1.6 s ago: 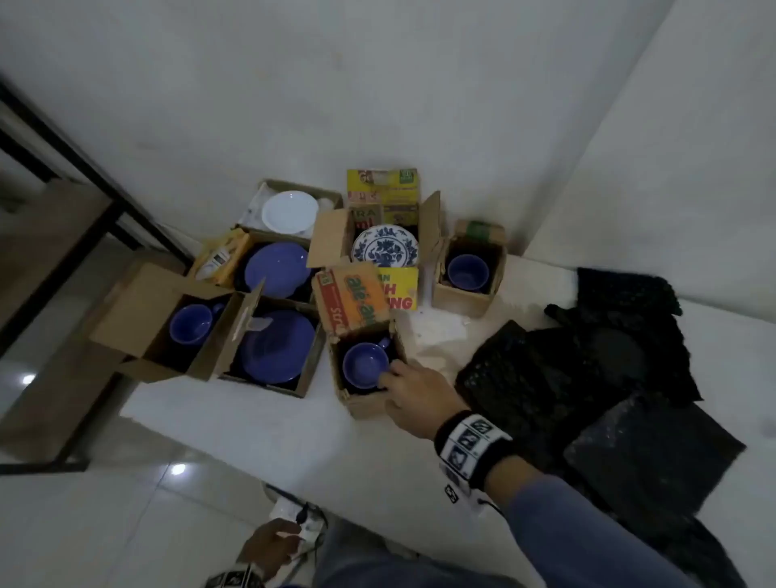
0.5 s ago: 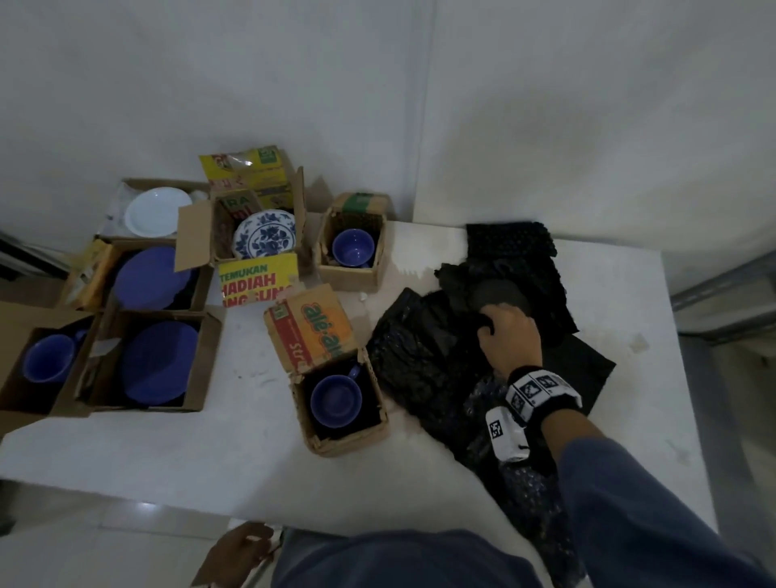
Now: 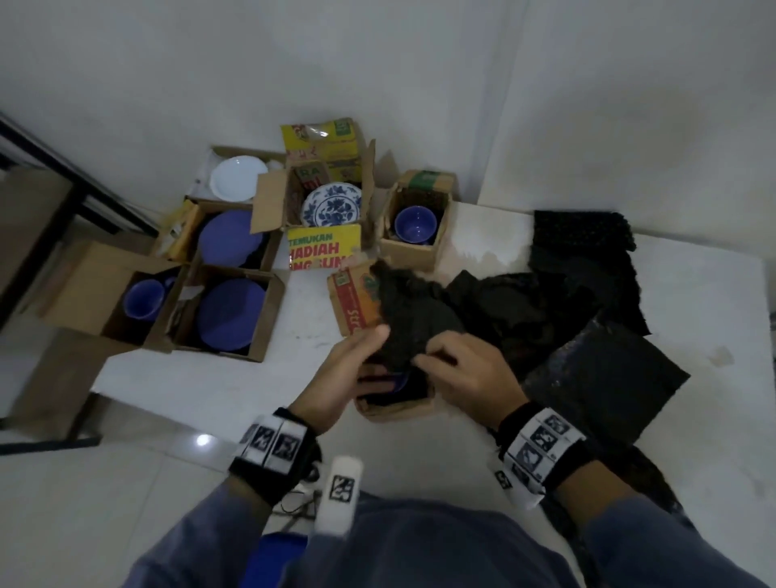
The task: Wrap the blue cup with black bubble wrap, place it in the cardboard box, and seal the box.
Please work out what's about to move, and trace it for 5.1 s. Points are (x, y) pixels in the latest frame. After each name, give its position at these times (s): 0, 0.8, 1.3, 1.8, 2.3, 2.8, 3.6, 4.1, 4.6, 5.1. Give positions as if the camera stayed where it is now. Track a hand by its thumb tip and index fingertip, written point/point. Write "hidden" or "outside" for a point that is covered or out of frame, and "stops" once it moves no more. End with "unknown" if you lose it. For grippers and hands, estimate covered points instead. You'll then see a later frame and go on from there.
cardboard box with orange printed flap: (386, 394) (386, 394) (386, 394) (386, 394) (386, 394) (351, 320) (348, 339) (293, 390) (331, 361) (345, 356)
black bubble wrap sheet: (412, 315) (362, 352) (367, 357) (366, 363) (371, 366) (373, 359) (370, 362) (350, 381) (369, 369) (374, 364)
left hand: (388, 330)/(399, 328) (323, 326)/(336, 326) (313, 345)/(321, 337) (322, 362)/(309, 340) (371, 403)/(357, 347) (359, 379)/(366, 350) (366, 344)/(378, 320) (343, 381)/(342, 370) (371, 404)/(382, 364) (368, 396)/(380, 375)
right hand: (427, 353)/(423, 352) (413, 337)/(414, 337) (439, 317)/(447, 344) (443, 319)/(451, 300) (422, 390)/(408, 334) (403, 357)/(403, 357) (402, 391)/(433, 373) (422, 374)/(430, 365) (379, 405)/(400, 374) (375, 398)/(396, 376)

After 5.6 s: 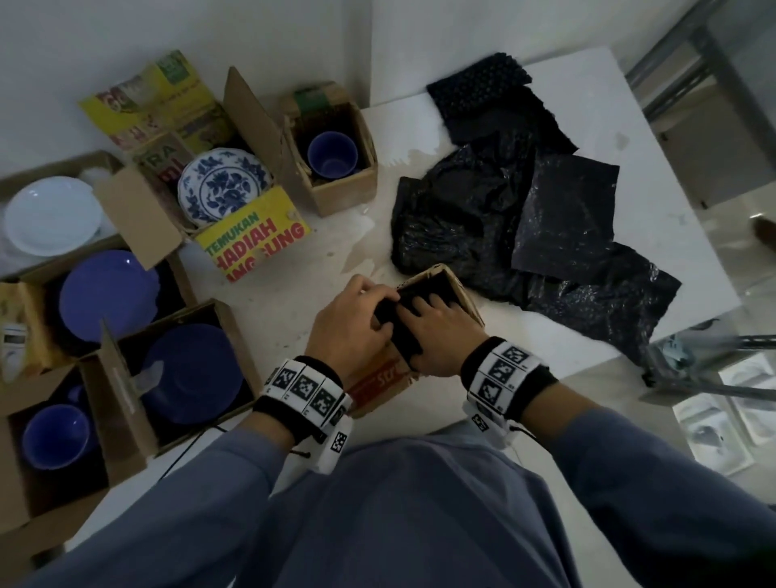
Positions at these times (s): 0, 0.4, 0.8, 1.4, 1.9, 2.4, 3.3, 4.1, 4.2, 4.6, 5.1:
cardboard box with orange printed flap: (410, 337) (402, 336) (405, 335) (408, 334) (427, 345) (438, 346) (448, 331) (457, 322) (459, 320) (452, 328) (453, 326)
black bubble wrap sheet: (415, 313) (413, 312) (417, 305) (415, 312) (419, 322) (416, 320) (414, 316) (424, 310) (425, 308) (426, 325) (421, 327)
left hand: (389, 323)/(397, 296) (388, 310)/(391, 297) (380, 306)/(386, 293) (384, 307)/(386, 298) (395, 347)/(375, 316) (385, 310)/(387, 290) (400, 333)/(404, 311) (412, 319)/(418, 290) (411, 314)/(422, 298) (411, 341)/(422, 301) (404, 339)/(403, 322)
right hand: (408, 356)/(397, 307) (402, 341)/(399, 309) (386, 333)/(387, 303) (400, 322)/(406, 309) (463, 319)/(445, 283) (441, 309)/(429, 287) (425, 338)/(420, 311) (415, 327)/(440, 294) (422, 324)/(439, 299) (450, 334)/(436, 296) (434, 331)/(429, 295)

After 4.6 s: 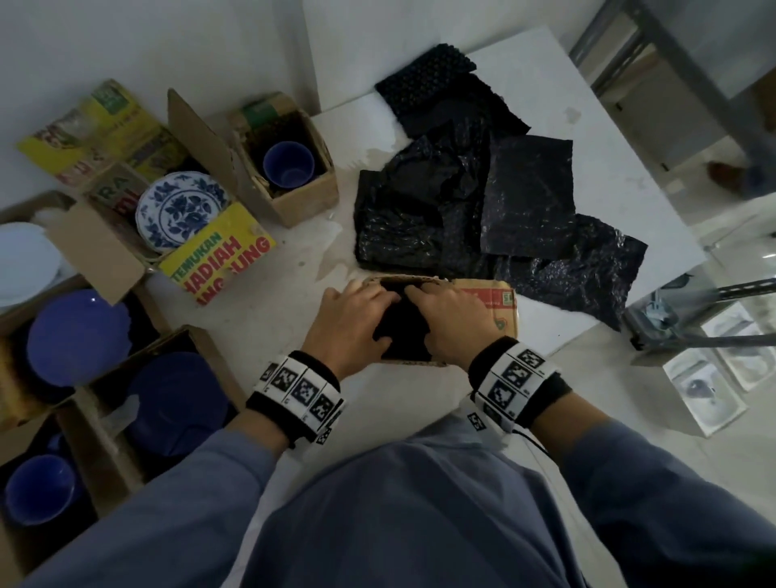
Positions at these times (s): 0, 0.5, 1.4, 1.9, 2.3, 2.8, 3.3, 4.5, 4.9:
cardboard box with orange printed flap: (424, 319) (426, 316) (428, 322) (430, 327) (425, 344) (399, 346) (390, 342) (391, 314) (401, 275)
left hand: (391, 338)/(396, 297) (385, 337)/(382, 321) (378, 332)/(389, 301) (366, 323)/(358, 305) (382, 341)/(373, 340) (368, 350)/(346, 319) (360, 354)/(344, 344) (404, 354)/(368, 296) (337, 301)/(338, 285)
right hand: (428, 326)/(410, 291) (414, 325)/(404, 290) (428, 323)/(409, 283) (472, 321)/(522, 288) (459, 308)/(478, 298) (393, 364)/(406, 341) (388, 342)/(400, 293) (391, 366)/(385, 285) (399, 307)/(386, 231)

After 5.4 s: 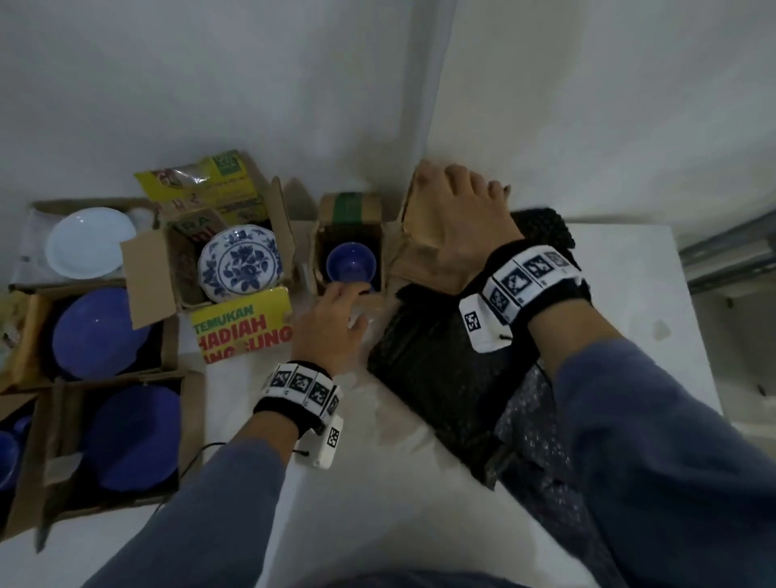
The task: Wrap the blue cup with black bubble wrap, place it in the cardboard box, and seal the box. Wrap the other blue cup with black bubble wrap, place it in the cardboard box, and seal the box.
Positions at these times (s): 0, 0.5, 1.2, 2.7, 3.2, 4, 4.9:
cardboard box with orange printed flap: (434, 233) (436, 223) (355, 222) (343, 238) stops
cardboard box with green tape: (350, 252) (350, 254) (359, 363) outside stops
blue cup: (350, 263) (351, 266) (358, 378) (353, 454) hidden hidden hidden
black bubble wrap sheet: (436, 370) (436, 370) (436, 370) (416, 435) (325, 403) (348, 449) (335, 501)
left hand: (364, 320)/(367, 290) (361, 311)/(363, 303) (372, 426)/(368, 424) (397, 465)/(367, 393) (286, 389)/(283, 361) (310, 487)/(306, 464) (256, 471)/(226, 429)
right hand: (439, 262)/(430, 177) (438, 255)/(418, 173) (367, 254)/(330, 184) (411, 410)/(405, 383) (370, 399)/(368, 383) (401, 405)/(401, 435) (414, 440)/(414, 403)

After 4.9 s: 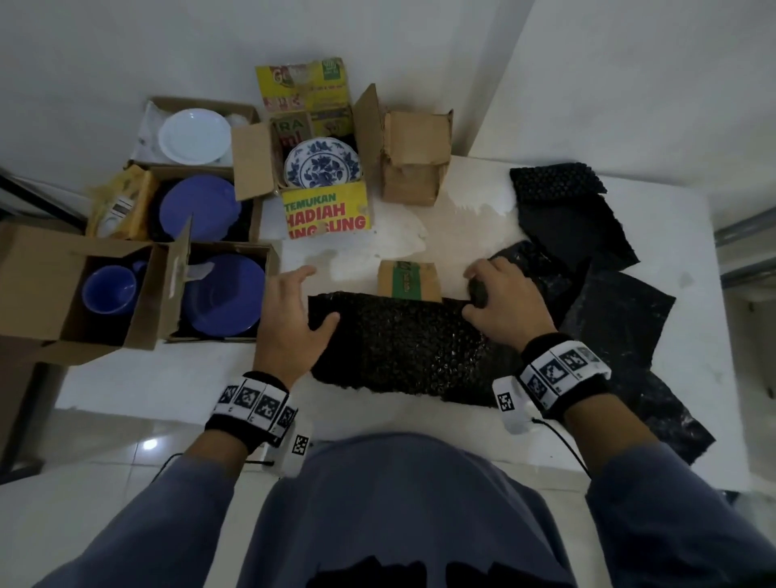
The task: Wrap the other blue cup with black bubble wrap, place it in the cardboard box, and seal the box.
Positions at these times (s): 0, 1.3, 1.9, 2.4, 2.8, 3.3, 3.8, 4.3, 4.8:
cardboard box with green tape: (409, 285) (409, 285) (384, 312) (386, 327) (380, 329) (366, 328) (376, 335) (376, 334) (380, 329)
black bubble wrap sheet: (398, 343) (405, 334) (410, 347) (405, 341) (402, 340) (404, 352) (413, 345) (414, 344) (410, 354)
left hand: (336, 312)/(318, 272) (380, 353)/(391, 328) (394, 339)/(414, 317) (384, 354)/(392, 321) (378, 346)/(384, 333) (392, 357)/(414, 329) (392, 362)/(416, 328) (390, 358)/(413, 330) (394, 356)/(416, 328)
right hand: (465, 311)/(468, 282) (420, 352)/(425, 331) (418, 338)/(414, 324) (403, 356)/(407, 329) (389, 356)/(401, 324) (412, 362)/(422, 340) (408, 363)/(431, 334) (411, 368)/(427, 339) (421, 378)/(431, 350)

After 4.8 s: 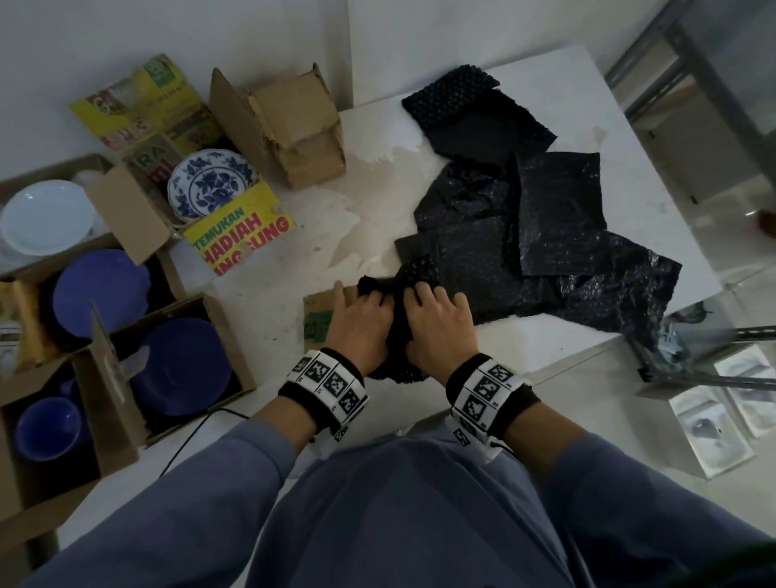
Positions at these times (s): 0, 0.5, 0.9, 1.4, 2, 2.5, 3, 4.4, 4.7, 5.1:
cardboard box with green tape: (361, 323) (365, 319) (367, 319) (369, 318) (371, 318) (370, 319) (391, 303) (413, 304) (409, 300) (406, 299)
black bubble wrap sheet: (398, 325) (400, 328) (399, 328) (400, 330) (402, 330) (403, 331) (407, 318) (372, 286) (375, 292) (374, 295)
left hand: (384, 335)/(390, 297) (385, 333)/(387, 303) (381, 331)/(387, 302) (385, 335)/(390, 299) (387, 331)/(389, 298) (385, 334)/(386, 301) (409, 330)/(389, 301) (370, 344)/(365, 297) (378, 340)/(365, 286) (374, 339)/(365, 291)
right hand: (419, 342)/(415, 311) (417, 333)/(416, 311) (418, 326)/(412, 309) (415, 330)/(413, 305) (414, 333)/(417, 300) (426, 323)/(423, 301) (415, 300)/(410, 281) (392, 323)/(386, 288) (384, 317)/(383, 289) (384, 308)/(385, 293)

